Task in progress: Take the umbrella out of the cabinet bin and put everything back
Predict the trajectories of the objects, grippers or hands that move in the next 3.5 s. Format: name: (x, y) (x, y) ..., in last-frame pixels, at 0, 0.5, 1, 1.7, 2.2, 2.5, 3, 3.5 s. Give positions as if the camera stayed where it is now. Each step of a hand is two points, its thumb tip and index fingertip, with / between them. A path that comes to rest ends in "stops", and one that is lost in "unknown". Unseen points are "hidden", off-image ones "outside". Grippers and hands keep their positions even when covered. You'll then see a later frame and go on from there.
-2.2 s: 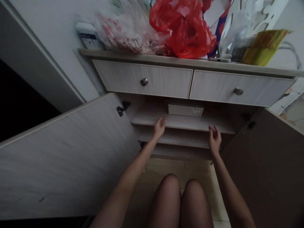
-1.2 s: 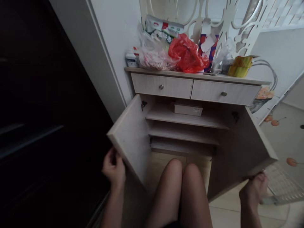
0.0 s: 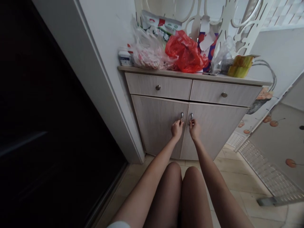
light wood cabinet door: (161, 129) (162, 127) (161, 129) (161, 129) (161, 128) (161, 128) (158, 133) (146, 141)
light wood cabinet door: (213, 132) (212, 131) (213, 133) (213, 133) (213, 132) (213, 131) (217, 138) (227, 146)
left hand: (182, 123)/(182, 123) (183, 120)/(183, 121) (182, 121)/(178, 116) (173, 130)/(172, 123) (185, 119)/(183, 116) (182, 121)/(184, 121) (174, 134)/(175, 134) (141, 153)/(141, 149)
right hand: (190, 121)/(190, 121) (190, 119)/(190, 119) (194, 121)/(196, 117) (198, 133)/(199, 122) (189, 118)/(191, 116) (189, 118)/(188, 118) (199, 137)/(198, 136) (229, 161)/(230, 158)

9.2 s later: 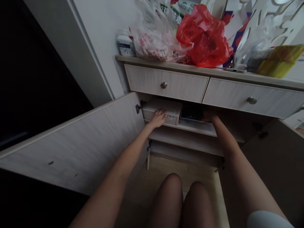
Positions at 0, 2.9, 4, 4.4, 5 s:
light wood cabinet door: (93, 146) (117, 150) (164, 133) stops
light wood cabinet door: (268, 174) hidden (227, 147) (227, 143) (227, 143)
left hand: (166, 115)/(166, 112) (73, 177)/(79, 163) (190, 130)/(190, 129) (191, 126)/(191, 126) (192, 125)/(191, 124)

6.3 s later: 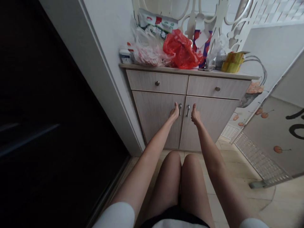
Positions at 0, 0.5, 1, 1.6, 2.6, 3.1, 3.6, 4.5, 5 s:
light wood cabinet door: (160, 122) (160, 122) (159, 122) (156, 127) (120, 137) (117, 132) stops
light wood cabinet door: (208, 124) (207, 124) (208, 130) (213, 131) (234, 138) (248, 143) stops
clear plastic bin: (186, 109) (186, 109) (186, 109) (186, 109) (186, 109) (186, 109) (187, 110) (184, 146) (182, 151)
right hand: (194, 103)/(189, 114) (186, 108)/(186, 111) (193, 120)/(190, 123) (203, 129)/(199, 131) unknown

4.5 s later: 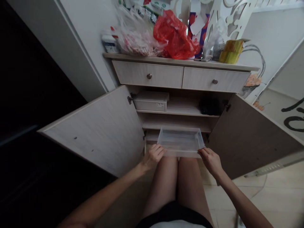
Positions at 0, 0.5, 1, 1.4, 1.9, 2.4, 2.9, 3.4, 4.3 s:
navy patterned folded umbrella: hidden hidden hidden (196, 108) (181, 142) (179, 141) stops
dark blue folded umbrella: hidden hidden hidden hidden hidden hidden hidden (200, 113) (178, 148)
left hand: (164, 152)/(167, 151) (160, 150)/(162, 143) (158, 148)/(161, 146) (158, 148)/(161, 145) stops
right hand: (200, 152)/(198, 154) (195, 154)/(196, 154) (202, 110)/(203, 109) (204, 111)/(205, 110) (194, 141)/(191, 138) (191, 133)/(190, 130) (208, 112)/(209, 111) (209, 117)/(210, 117) (196, 148)/(191, 148)

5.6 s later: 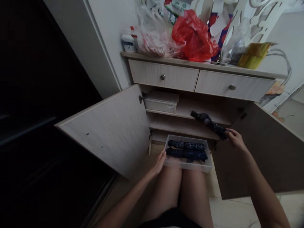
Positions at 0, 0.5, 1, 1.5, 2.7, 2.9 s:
white rectangular box: (161, 102) (161, 102) (161, 102) (161, 102) (180, 107) (180, 107)
black patterned folded umbrella: (210, 124) (189, 159) (187, 158) (186, 159) hidden hidden
left hand: (166, 151)/(167, 146) (166, 152)/(167, 146) (165, 152)/(167, 146) (172, 110)/(173, 104) (168, 99)/(167, 103) (167, 102)/(167, 107)
right hand: (225, 131)/(224, 130) (205, 162)/(202, 159) unknown

